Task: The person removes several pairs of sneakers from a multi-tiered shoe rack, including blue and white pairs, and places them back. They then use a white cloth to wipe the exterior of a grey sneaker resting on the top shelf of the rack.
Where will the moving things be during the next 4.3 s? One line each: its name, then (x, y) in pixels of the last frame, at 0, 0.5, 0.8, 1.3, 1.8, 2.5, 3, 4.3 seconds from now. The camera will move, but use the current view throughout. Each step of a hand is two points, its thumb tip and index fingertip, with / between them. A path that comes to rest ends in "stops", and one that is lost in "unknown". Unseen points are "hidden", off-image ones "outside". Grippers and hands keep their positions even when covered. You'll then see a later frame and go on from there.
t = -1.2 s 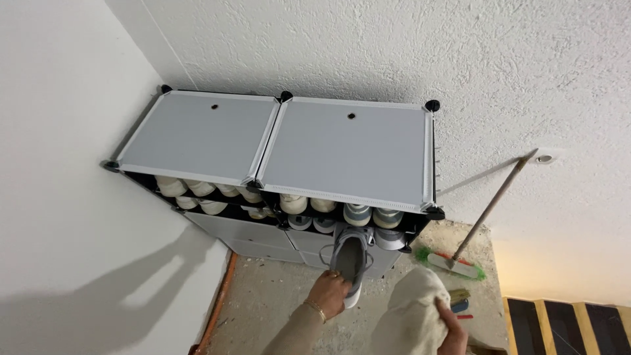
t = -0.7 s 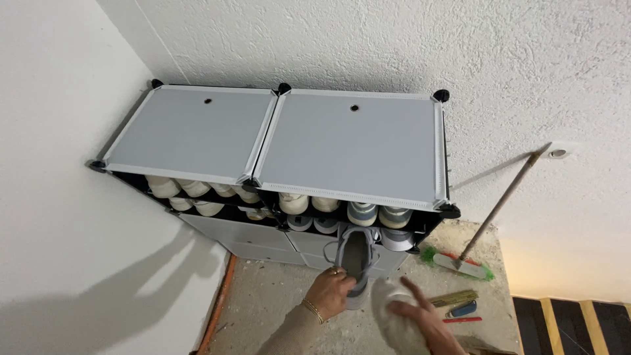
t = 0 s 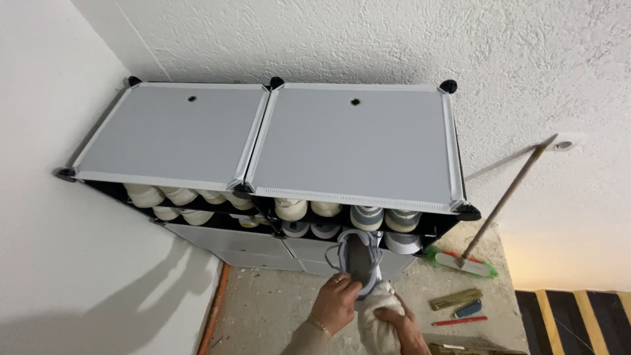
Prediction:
grey sneaker: (360, 260) (358, 259) (357, 254) (357, 251) (355, 253) (354, 249) (354, 242) (362, 234)
white cloth: (379, 318) (371, 309) (373, 304) (372, 298) (375, 297) (363, 292) (359, 280) (366, 273)
left hand: (352, 295)/(356, 295) (350, 286)/(355, 276) (350, 283)/(357, 273) (349, 275)/(354, 267) (351, 282)/(349, 268) (320, 199)/(322, 168) (313, 188)/(321, 169) (320, 199)/(317, 171)
right hand: (381, 314)/(382, 294) (371, 303)/(383, 279) (376, 298)/(385, 277) (375, 291)/(384, 268) (377, 281)/(378, 274) (358, 281)/(384, 278) (358, 267)/(377, 264) (385, 254)/(375, 252)

